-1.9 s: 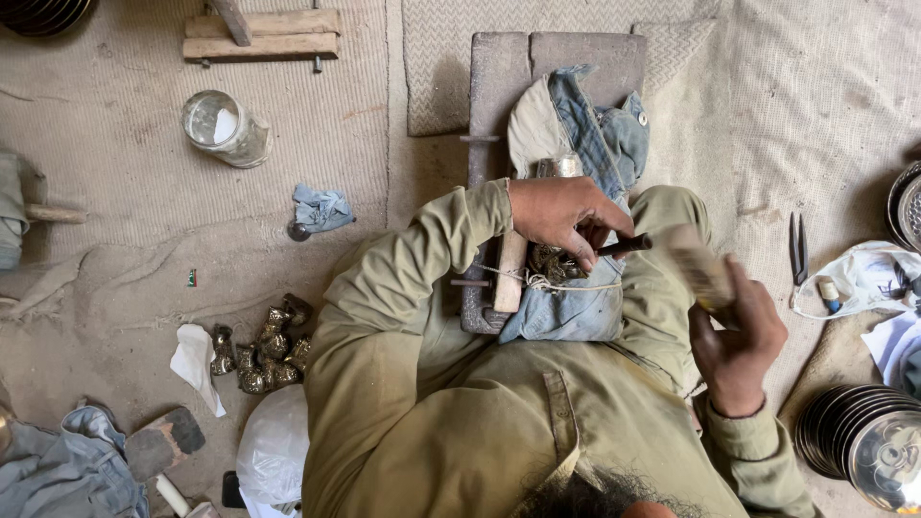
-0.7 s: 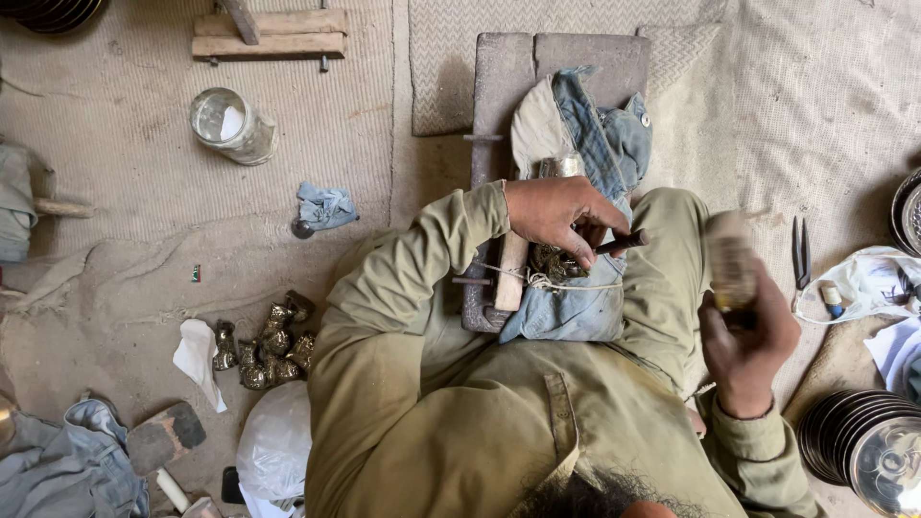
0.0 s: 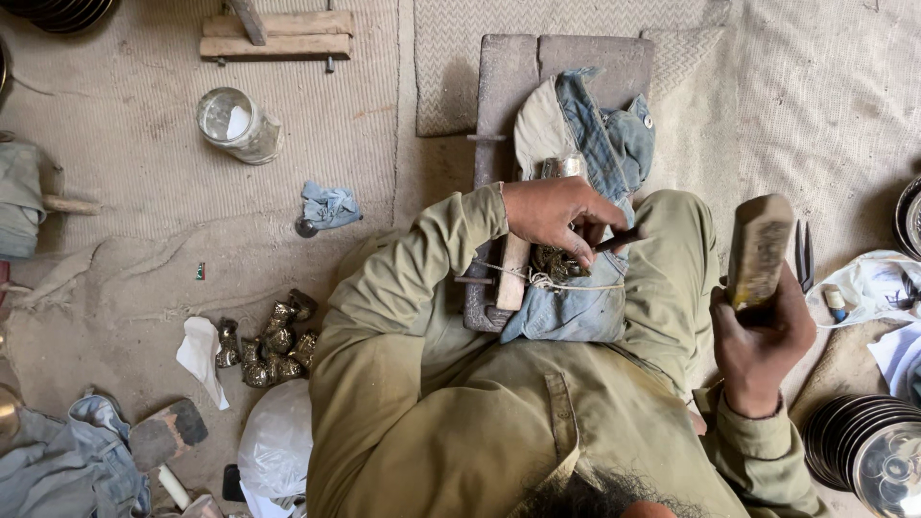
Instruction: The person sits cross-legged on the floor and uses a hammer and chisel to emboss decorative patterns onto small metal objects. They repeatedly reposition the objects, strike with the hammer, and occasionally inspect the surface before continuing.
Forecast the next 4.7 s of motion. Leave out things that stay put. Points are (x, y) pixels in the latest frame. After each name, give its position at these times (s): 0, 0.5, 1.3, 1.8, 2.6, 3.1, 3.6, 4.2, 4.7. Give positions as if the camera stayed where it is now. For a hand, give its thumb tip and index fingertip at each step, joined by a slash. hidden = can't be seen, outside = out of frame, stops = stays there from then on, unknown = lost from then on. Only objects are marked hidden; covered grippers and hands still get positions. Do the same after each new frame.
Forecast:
wooden mallet stick with yellow band: (758, 255) (763, 253) (695, 232) (685, 236) (683, 234) (684, 229) (682, 224) (682, 225) (692, 247)
dark metal chisel: (616, 242) (618, 239) (542, 148) (533, 139) (575, 134) (587, 108) (559, 67) (557, 88) (529, 160)
brass figurine in clear plastic bag: (561, 168) (561, 168) (572, 194) (570, 189) (602, 158) (607, 140) (583, 132) (582, 146) (594, 175)
left hand: (591, 270)/(631, 240) (589, 269)/(623, 247) (566, 172)/(552, 144) (572, 179)/(537, 132) (605, 174)/(583, 137) (607, 170)/(594, 104) (581, 118)/(569, 83) (589, 135)/(569, 102) (564, 168)/(537, 147)
right hand: (722, 295)/(758, 254) (731, 291)/(751, 256) (681, 276)/(707, 237) (675, 271)/(695, 244) (676, 268)/(696, 241) (676, 263)/(695, 238) (676, 259)/(693, 235) (676, 260)/(696, 237) (675, 283)/(707, 264)

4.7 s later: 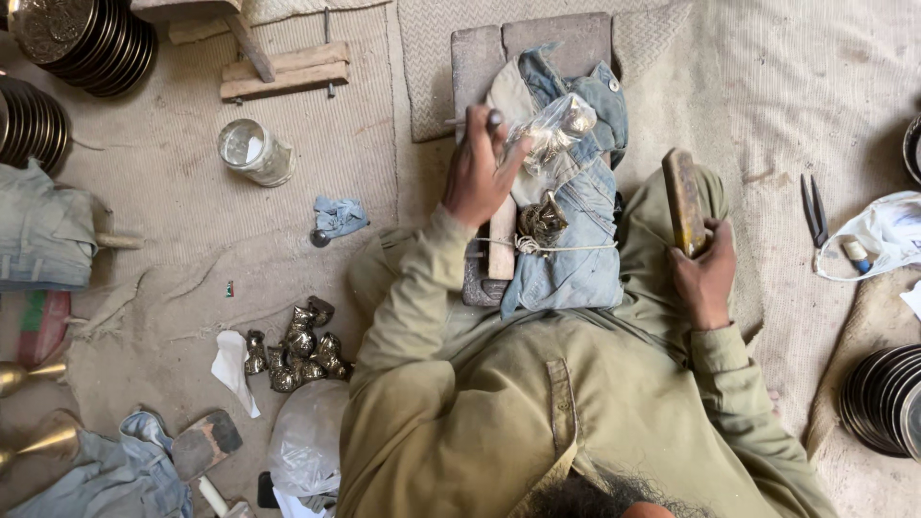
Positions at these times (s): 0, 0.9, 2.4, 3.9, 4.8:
wooden mallet stick with yellow band: (684, 204) (668, 210) (676, 204) (667, 203) (646, 210)
dark metal chisel: (497, 134) (553, 198) (586, 195) (551, 193) (575, 210)
left hand: (530, 136)/(503, 121) (564, 215)/(550, 171) (581, 222)/(596, 179) (570, 210)/(557, 171) (583, 228)/(593, 185)
right hand: (672, 243)/(702, 219) (699, 264)/(712, 205) (729, 245)/(725, 205) (685, 229)/(697, 187) (706, 231)/(702, 215)

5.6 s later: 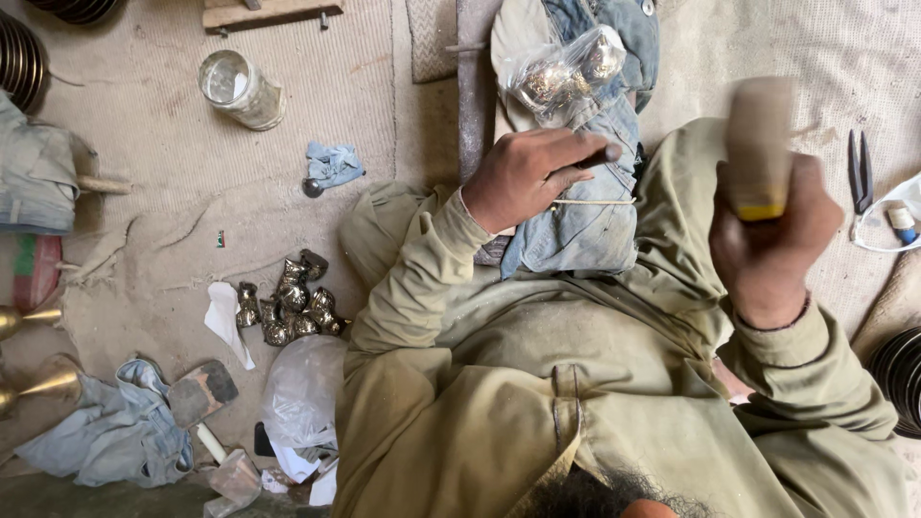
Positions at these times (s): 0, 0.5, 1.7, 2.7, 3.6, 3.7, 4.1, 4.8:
wooden mallet stick with yellow band: (758, 151) (671, 144) (582, 124) (619, 163) (623, 104) (620, 123) (676, 113) (714, 133)
dark metal chisel: (597, 157) (541, 121) (535, 202) (550, 156) (549, 153) (555, 152) (567, 173) (568, 188)
embossed brass cat figurine: hidden (558, 172) (553, 250) (543, 250) stops
left hand: (589, 181)/(604, 142) (550, 147)/(552, 116) (548, 215)/(542, 201) (558, 182)/(555, 154) (551, 180)/(551, 151) (555, 186)/(559, 158) (562, 202)/(574, 163) (557, 216)/(569, 186)
right hand: (722, 176)/(744, 165) (626, 187)/(637, 166) (562, 203)/(563, 185) (595, 211)/(609, 192) (660, 125)/(638, 73) (673, 134)/(640, 91) (684, 167)/(670, 111) (698, 171)/(689, 133)

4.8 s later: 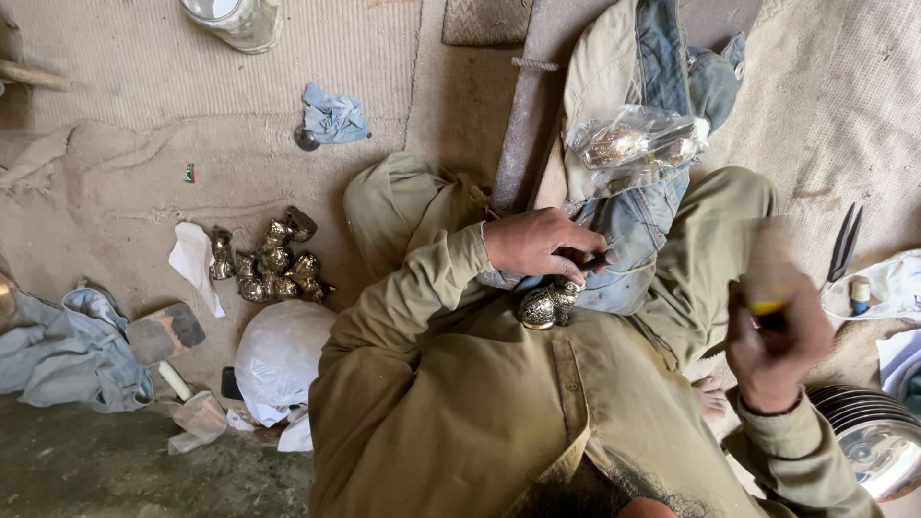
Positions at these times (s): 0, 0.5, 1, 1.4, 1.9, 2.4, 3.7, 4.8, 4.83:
wooden mallet stick with yellow band: (768, 273) (690, 225) (672, 190) (651, 210) (649, 162) (643, 172) (658, 220) (631, 240) (631, 242)
dark metal chisel: (599, 262) (573, 232) (568, 230) (572, 230) (568, 231) (565, 231) (561, 241) (567, 251) (568, 251)
left hand: (578, 288)/(600, 259) (578, 257)/(576, 235) (574, 256)/(568, 238) (577, 263)/(568, 241) (576, 264)/(564, 242) (573, 261)/(565, 242) (568, 273)/(565, 241) (569, 283)/(564, 259) (569, 282)/(564, 258)
right hand: (734, 297)/(745, 265) (710, 271)/(722, 219) (697, 238)/(701, 179) (723, 233)/(683, 186) (707, 219)/(680, 161) (706, 216)/(658, 193) (694, 252)/(688, 199) (702, 261)/(679, 212) (703, 262)/(684, 211)

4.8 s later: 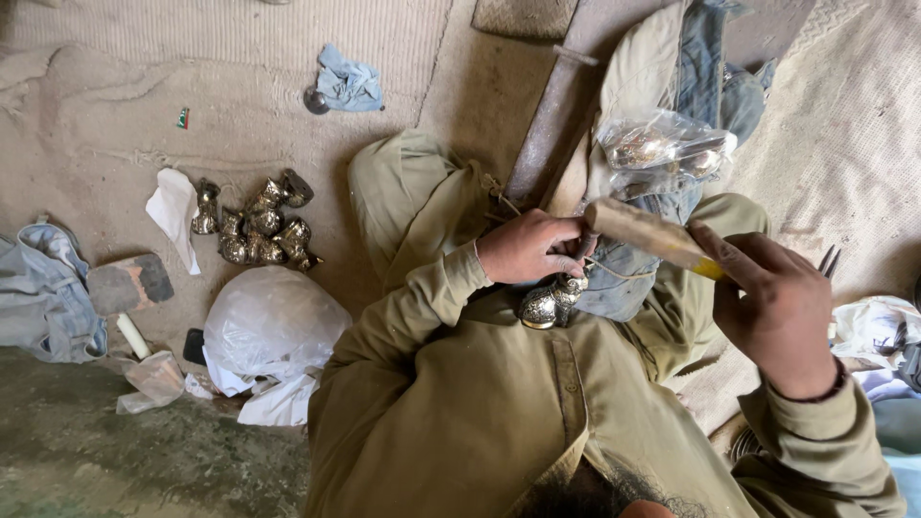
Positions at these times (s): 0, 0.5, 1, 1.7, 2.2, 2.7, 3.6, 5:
wooden mallet stick with yellow band: (658, 239) (664, 239) (683, 243) (690, 238) (660, 254) (667, 263) (634, 255) (748, 272)
dark metal chisel: (587, 245) (588, 244) (580, 238) (589, 240) (590, 250) (591, 259) (542, 303) (561, 234)
embossed brass cat figurine: (551, 301) (551, 301) (551, 301) (551, 301) (551, 301) (551, 301) (573, 296) (571, 297)
left hand: (585, 275)/(583, 252) (588, 277)/(583, 250) (585, 269)/(586, 238) (591, 271)/(593, 234) (586, 275)/(606, 237) (582, 278)/(599, 253) (555, 318)/(558, 301) (572, 251)/(550, 212)
right hand: (725, 265)/(718, 213) (737, 266)/(719, 229) (742, 277)/(733, 226) (718, 271)/(731, 226) (722, 281)/(712, 246) (734, 300)/(730, 255) (601, 305)/(606, 277) (574, 339)/(595, 289)

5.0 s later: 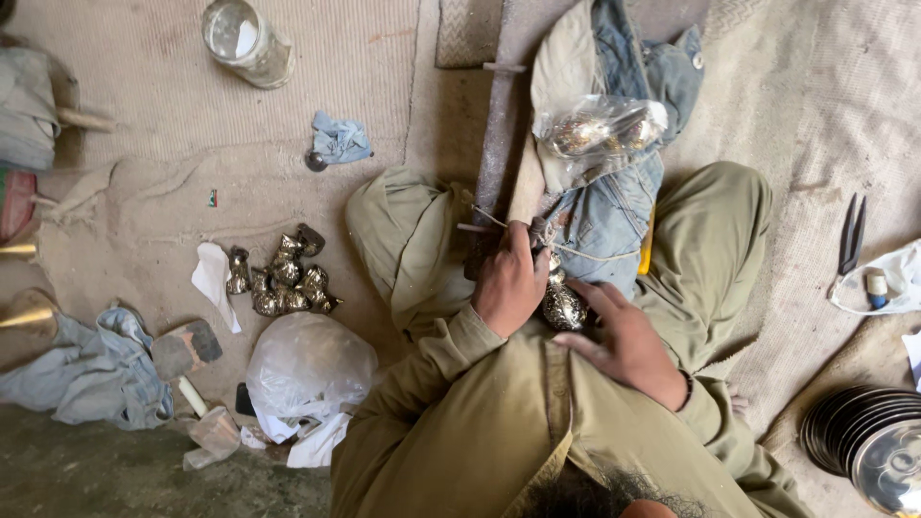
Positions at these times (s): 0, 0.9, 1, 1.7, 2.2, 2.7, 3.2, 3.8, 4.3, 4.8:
dark metal chisel: (535, 237) (573, 181) (579, 171) (585, 78) (583, 122) (576, 158) (587, 131) (566, 112) (577, 140) (529, 142)
embossed brass cat figurine: (561, 298) (617, 251) (617, 250) (613, 250) (620, 261) (626, 248) (644, 233) (646, 228) (648, 226) (640, 233)
brass figurine in clear plastic bag: (604, 132) (604, 132) (604, 132) (620, 106) (617, 148) (606, 194) (596, 176) (582, 180) (600, 173) (581, 182)
left hand: (550, 252)/(522, 219) (599, 202)/(588, 172) (597, 177)/(585, 148) (605, 139)/(584, 76) (591, 175)/(591, 117) (603, 211)/(590, 149) (603, 153)/(593, 115) (582, 138)/(576, 127) (586, 149)/(579, 132) (571, 185)/(544, 152)
right hand: (564, 337)/(578, 285) (592, 296)/(635, 256) (588, 293)/(633, 255) (584, 288)/(626, 270) (589, 285)/(643, 277) (605, 279)/(651, 249) (626, 270)/(663, 236) stops

